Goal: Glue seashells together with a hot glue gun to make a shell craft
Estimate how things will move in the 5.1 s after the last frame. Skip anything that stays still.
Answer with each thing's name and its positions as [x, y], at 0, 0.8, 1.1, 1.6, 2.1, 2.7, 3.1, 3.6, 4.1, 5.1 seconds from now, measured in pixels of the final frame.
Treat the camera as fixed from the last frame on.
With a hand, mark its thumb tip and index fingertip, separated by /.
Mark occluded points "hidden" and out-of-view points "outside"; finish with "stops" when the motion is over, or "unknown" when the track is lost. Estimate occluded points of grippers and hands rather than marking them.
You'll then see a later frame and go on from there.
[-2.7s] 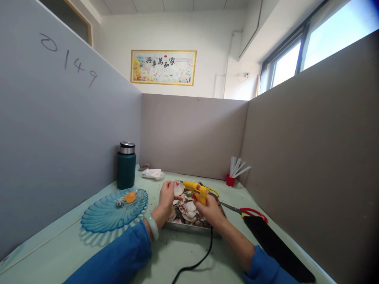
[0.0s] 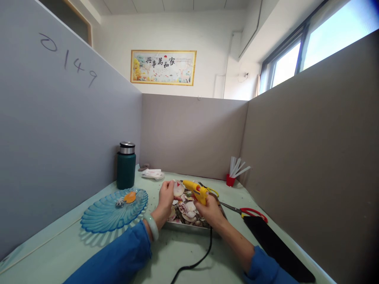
yellow hot glue gun: [197, 190] [197, 190] [197, 190] [197, 191] [197, 190] [196, 191] [196, 190] [197, 191] [196, 198] [194, 209]
white and pink seashell piece: [178, 189] [178, 188] [178, 189] [180, 191] [177, 188] [177, 189] [179, 190] [179, 191] [176, 187] [189, 198]
left hand: [175, 180]/[175, 184] [175, 180]/[175, 184] [175, 180]/[176, 184] [177, 181]/[177, 185] [172, 180]/[173, 183] [173, 180]/[174, 183] [176, 180]/[176, 184] [177, 181]/[177, 185] [172, 180]/[173, 183] [189, 187]/[188, 189]
right hand: [196, 202]/[192, 199] [196, 202]/[192, 198] [196, 202]/[192, 198] [196, 202]/[191, 198] [195, 202]/[191, 198] [195, 203]/[191, 199] [195, 203]/[191, 199] [195, 203]/[191, 198] [196, 203]/[196, 200] [197, 194]/[197, 201]

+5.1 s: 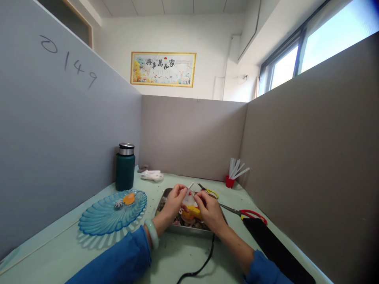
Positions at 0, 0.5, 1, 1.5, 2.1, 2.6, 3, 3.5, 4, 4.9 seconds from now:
right hand: [196, 196]/[196, 203] [196, 196]/[196, 203] [195, 197]/[195, 203] [195, 198]/[193, 194] stops

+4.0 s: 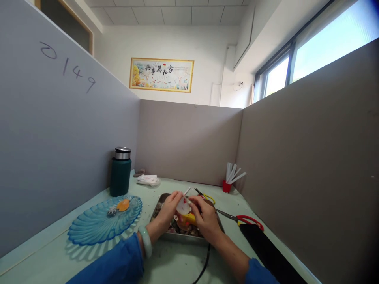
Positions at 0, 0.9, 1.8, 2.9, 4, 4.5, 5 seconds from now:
left hand: [181, 192]/[181, 199] [181, 191]/[182, 198] [180, 191]/[184, 197] [181, 191]/[183, 200] [187, 197]/[186, 199] stops

